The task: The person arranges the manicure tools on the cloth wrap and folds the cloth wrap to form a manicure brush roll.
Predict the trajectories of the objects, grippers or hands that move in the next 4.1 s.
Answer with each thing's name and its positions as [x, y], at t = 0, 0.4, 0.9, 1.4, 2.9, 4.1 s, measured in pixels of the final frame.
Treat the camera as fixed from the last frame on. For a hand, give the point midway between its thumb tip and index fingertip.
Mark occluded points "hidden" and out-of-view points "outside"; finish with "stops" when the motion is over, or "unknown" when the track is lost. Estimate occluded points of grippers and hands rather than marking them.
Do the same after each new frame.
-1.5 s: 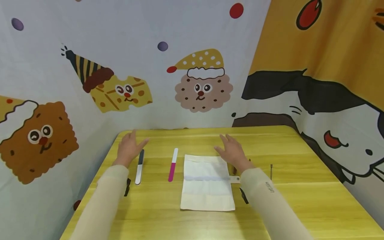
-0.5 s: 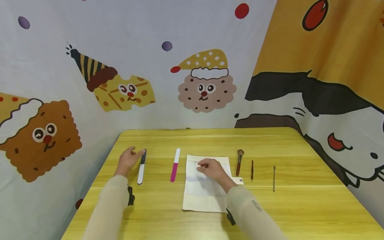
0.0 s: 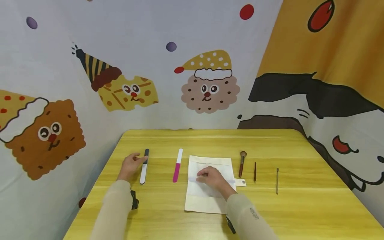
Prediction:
dark gray and white nail file: [145, 166] [145, 166] [144, 166] [144, 166] [190, 152] [193, 173]
left hand: [143, 156] [144, 159] [145, 159] [147, 161] [189, 146] [192, 165]

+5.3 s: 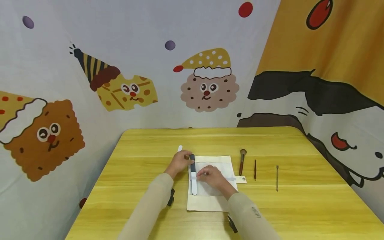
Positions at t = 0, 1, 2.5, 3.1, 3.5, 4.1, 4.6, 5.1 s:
pink and white nail file: [180, 149] [180, 149] [180, 149] [182, 161] [181, 162] [179, 162] [181, 153] [179, 157]
left hand: [194, 157] [194, 158] [179, 152] [178, 152] [178, 155] [179, 156] [178, 157] [179, 149]
right hand: [198, 177] [199, 197] [207, 175] [207, 179] stops

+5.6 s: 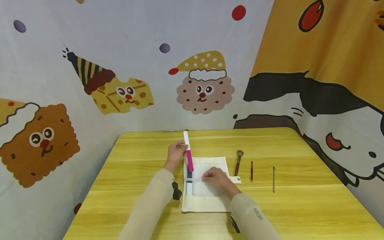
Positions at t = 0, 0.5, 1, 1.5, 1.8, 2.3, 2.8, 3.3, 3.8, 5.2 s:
pink and white nail file: [188, 151] [197, 158] [197, 163] [196, 167] [196, 167] [197, 168] [198, 172] [198, 177] [199, 182] [199, 188]
left hand: [187, 145] [196, 152] [196, 157] [192, 154] [195, 152] [197, 154] [199, 155] [198, 160] [198, 163] [208, 179]
right hand: [204, 180] [205, 179] [204, 179] [204, 179] [204, 179] [204, 180] [204, 180] [204, 179] [204, 179] [248, 150]

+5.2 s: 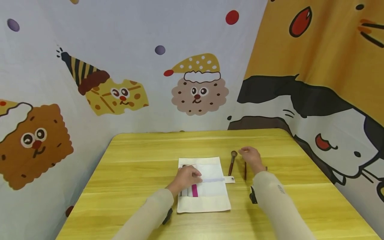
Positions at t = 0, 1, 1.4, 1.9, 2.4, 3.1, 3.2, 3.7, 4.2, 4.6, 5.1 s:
dust brush with dark red handle: [232, 163] [233, 164] [233, 157] [212, 159] [204, 164] [203, 176] [203, 177] [202, 182] [203, 186] [203, 189] [203, 189]
right hand: [242, 151] [237, 156] [238, 145] [217, 147] [206, 154] [202, 165] [202, 166] [203, 172] [205, 175] [208, 167] [230, 153]

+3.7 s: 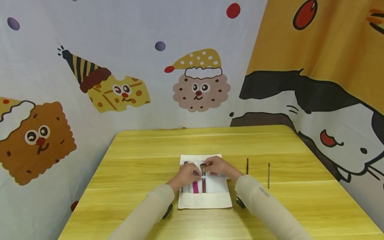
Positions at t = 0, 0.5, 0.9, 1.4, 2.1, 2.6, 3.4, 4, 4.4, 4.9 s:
dust brush with dark red handle: [203, 179] [204, 182] [204, 186] stops
left hand: [203, 178] [203, 179] [203, 178] [208, 173] [211, 179] stops
right hand: [204, 169] [206, 172] [209, 164] [232, 150] [252, 157] [251, 161] [248, 161] [247, 163] [245, 164] [243, 164]

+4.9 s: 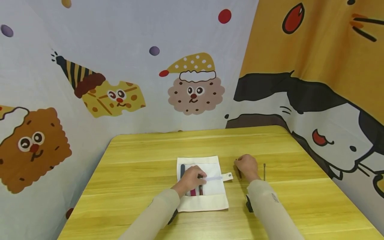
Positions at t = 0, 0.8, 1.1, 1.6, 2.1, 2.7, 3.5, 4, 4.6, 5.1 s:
thin dark red cuticle pusher: [239, 170] [226, 160] [227, 153] [210, 164] [208, 170] [208, 174] [208, 182] [209, 186] stops
right hand: [239, 165] [228, 150] [229, 142] [213, 155] [209, 160] [208, 165] [209, 173] [210, 174] [233, 157] [261, 156]

